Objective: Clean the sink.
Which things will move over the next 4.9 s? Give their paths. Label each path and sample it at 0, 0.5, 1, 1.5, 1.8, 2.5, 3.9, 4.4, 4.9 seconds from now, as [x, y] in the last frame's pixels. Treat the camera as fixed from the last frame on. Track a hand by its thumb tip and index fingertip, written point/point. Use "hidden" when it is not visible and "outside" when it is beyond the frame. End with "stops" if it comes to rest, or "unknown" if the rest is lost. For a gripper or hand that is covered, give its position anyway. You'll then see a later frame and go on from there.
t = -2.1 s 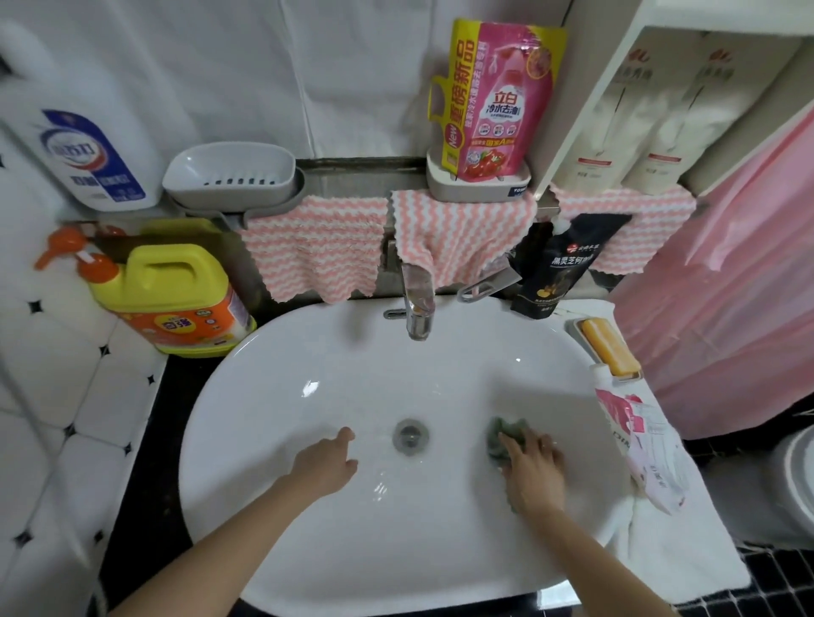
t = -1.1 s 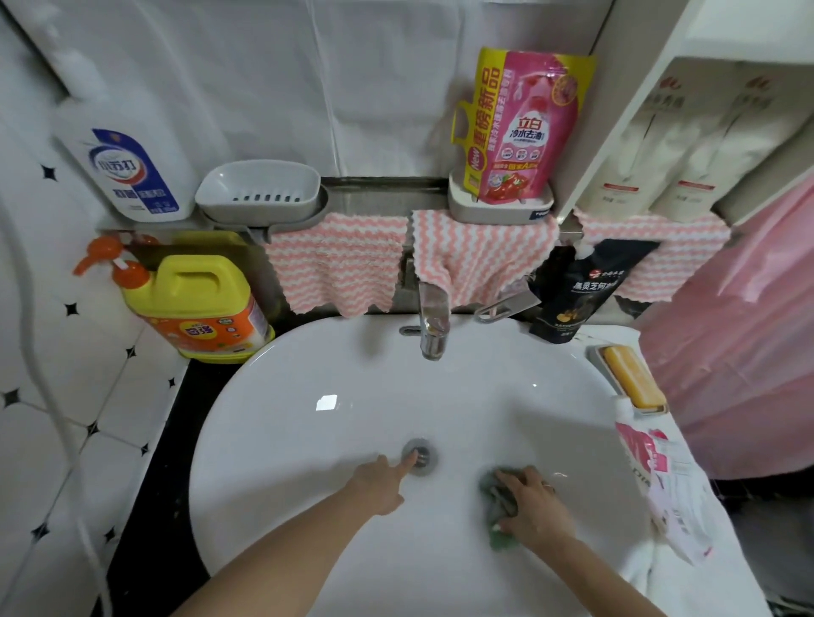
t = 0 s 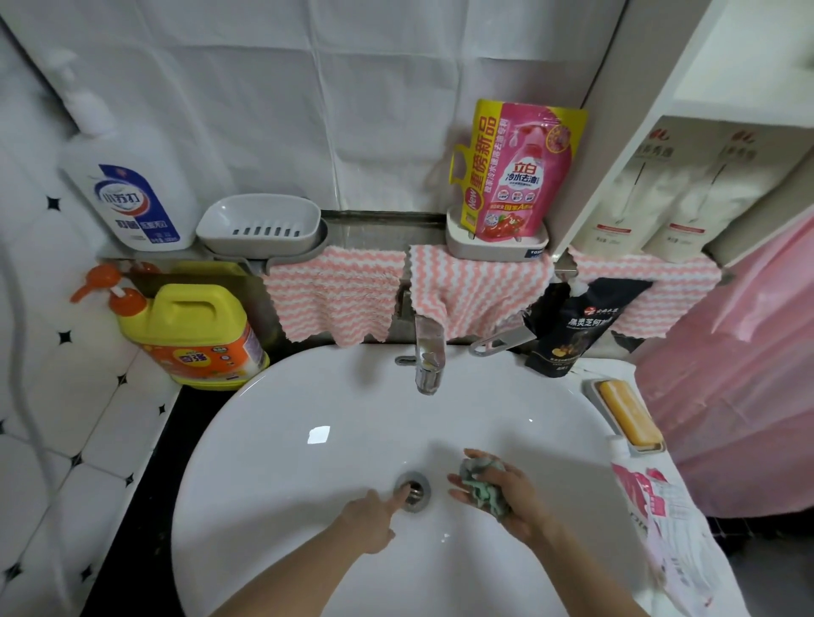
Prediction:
green cleaning cloth: [482, 487] [490, 489] [491, 483] [432, 358] [406, 324] [450, 428] [424, 346] [368, 506] [401, 384]
left hand: [395, 529]/[405, 483] [393, 531]/[403, 486] [395, 529]/[406, 485] [392, 528]/[403, 484] [393, 525]/[402, 476] [378, 522]/[388, 478] [342, 503]/[349, 495] [271, 501]/[270, 477] [179, 492]/[175, 504]
right hand: [474, 481]/[463, 464] [495, 489]/[491, 475] [499, 489]/[497, 474] [422, 363]/[434, 335] [401, 356]/[414, 322] [467, 437]/[457, 419] [428, 390]/[420, 348] [403, 477]/[369, 463] [385, 384]/[417, 386]

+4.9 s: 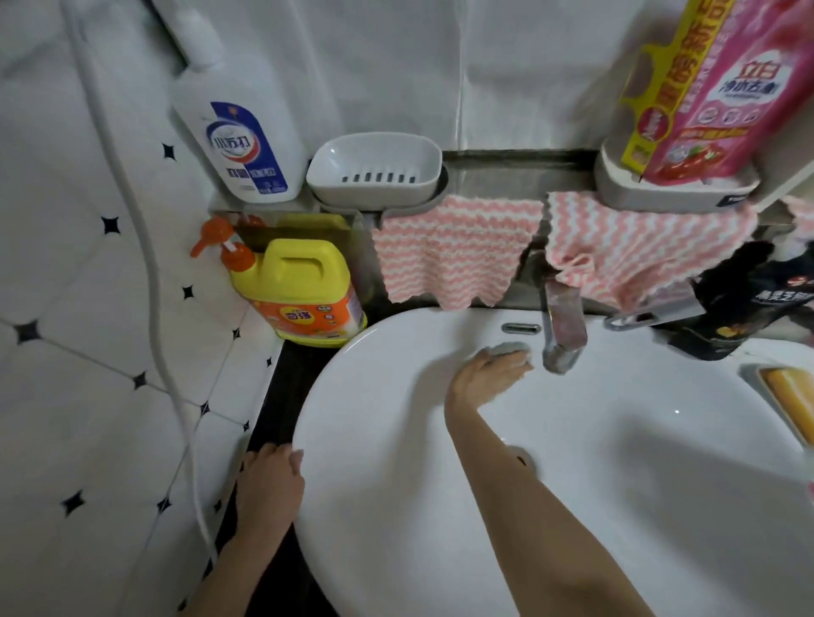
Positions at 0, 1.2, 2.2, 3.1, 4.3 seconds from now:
green cleaning cloth: [506, 354] [462, 383] [332, 501] [594, 520] [688, 467]
right hand: [489, 353]/[524, 357] [452, 401]/[457, 366] [323, 534]/[351, 472] [600, 535]/[582, 493] [687, 476]/[694, 484]

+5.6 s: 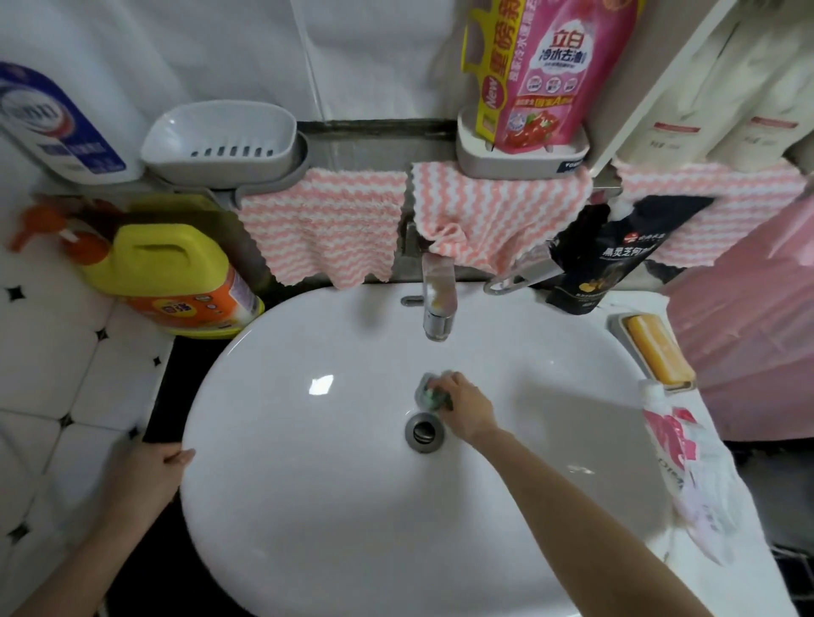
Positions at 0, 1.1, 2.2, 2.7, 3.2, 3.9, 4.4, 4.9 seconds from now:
green cleaning cloth: [434, 394] [473, 437] [444, 446] [439, 446] [457, 414] [445, 411] [424, 409] [435, 413]
left hand: [184, 459]/[181, 464] [189, 452]/[192, 467] [424, 447]/[430, 441] [421, 455]/[427, 464] [319, 437]/[333, 433] [286, 456]/[303, 449] [277, 457]/[293, 450] [275, 459]/[290, 453]
right hand: [443, 407]/[433, 388] [476, 469]/[468, 424] [441, 399]/[413, 402] [440, 399]/[403, 419] [430, 417]/[421, 385] [422, 356]/[420, 407] [418, 414]/[393, 387] [443, 405]/[430, 398]

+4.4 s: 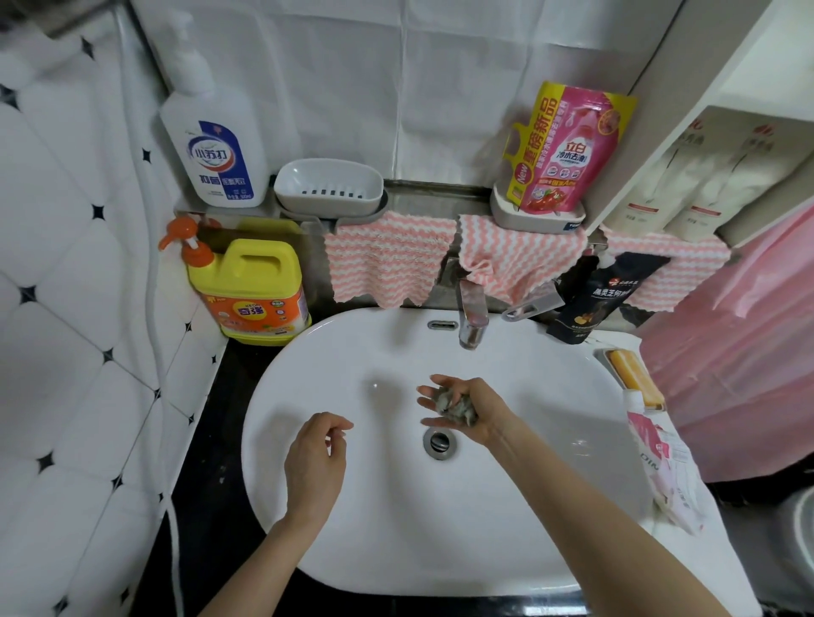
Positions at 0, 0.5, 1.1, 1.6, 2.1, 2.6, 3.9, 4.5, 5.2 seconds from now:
green cleaning cloth: [455, 406] [465, 409] [453, 402] [454, 407] [465, 414] [458, 411] [507, 395] [687, 416] [672, 431]
grey soap dish with yellow soap bar: [633, 378] [633, 378] [633, 378] [633, 378] [633, 378] [633, 378] [633, 378] [633, 378] [649, 374]
left hand: [333, 438]/[350, 430] [330, 440]/[347, 433] [317, 447]/[333, 440] [323, 437]/[328, 414] [392, 418]/[394, 394] [441, 401]/[442, 402] [545, 397]/[549, 388] [700, 377]/[687, 373] [621, 343]/[618, 343]
right hand: [450, 409]/[429, 387] [470, 404]/[463, 394] [460, 401]/[456, 387] [461, 404]/[461, 393] [470, 411]/[472, 401] [464, 411]/[457, 380] [609, 363]/[586, 352] [684, 397]/[691, 377] [670, 421]/[671, 410]

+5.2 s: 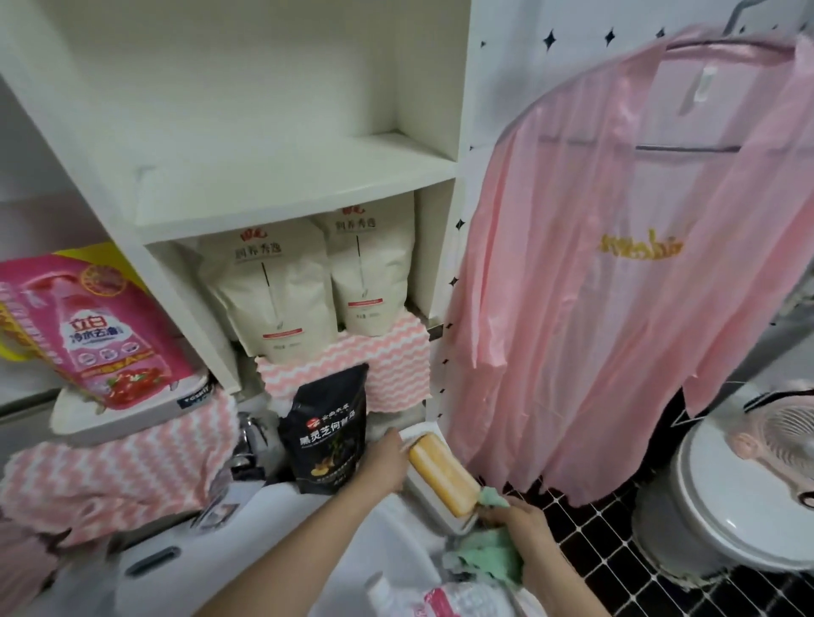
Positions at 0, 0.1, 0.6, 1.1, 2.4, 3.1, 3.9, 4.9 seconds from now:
green cleaning cloth: [487, 547] [503, 541] [60, 599] [43, 490] outside [385, 188] [407, 573] [548, 544]
grey soap dish with yellow soap bar: [441, 477] [444, 466] outside outside outside stops
white and pink washing powder pouch: [455, 600] [455, 600] hidden hidden [484, 449] [292, 23] [249, 21] [249, 21]
left hand: [399, 453]/[400, 452] [395, 449]/[391, 456] outside outside [457, 616]/[422, 513] [228, 117]/outside [398, 484]/[389, 458] [511, 456]/[502, 449]
right hand: [480, 533]/[478, 514] [492, 516]/[487, 490] [2, 562]/[32, 443] [16, 453]/[18, 411] [530, 500]/[545, 524] [343, 39]/[376, 37] [400, 478]/[407, 466] [541, 549]/[528, 522]

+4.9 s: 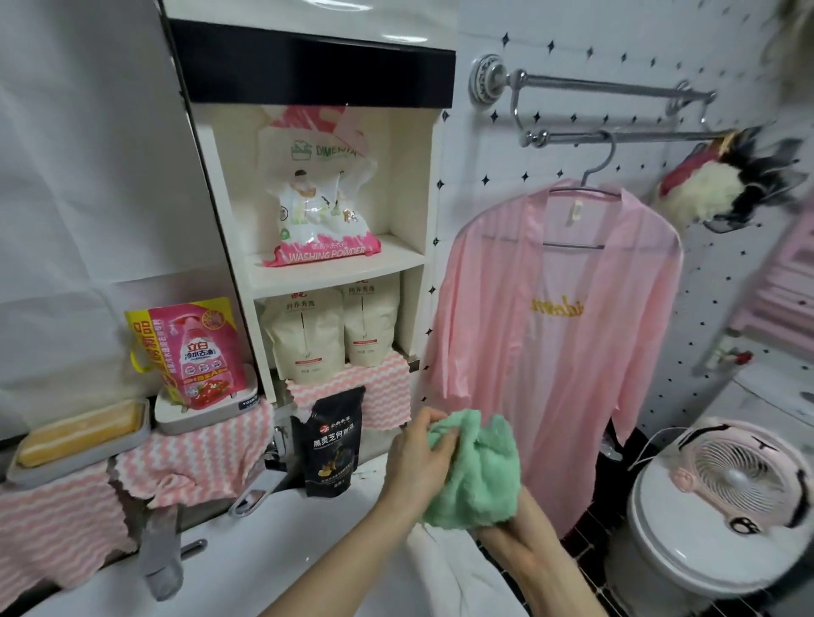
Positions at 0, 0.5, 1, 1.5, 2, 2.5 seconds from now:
green cleaning cloth: [474, 471] [505, 327] [533, 195] [586, 105] [573, 91] [556, 114]

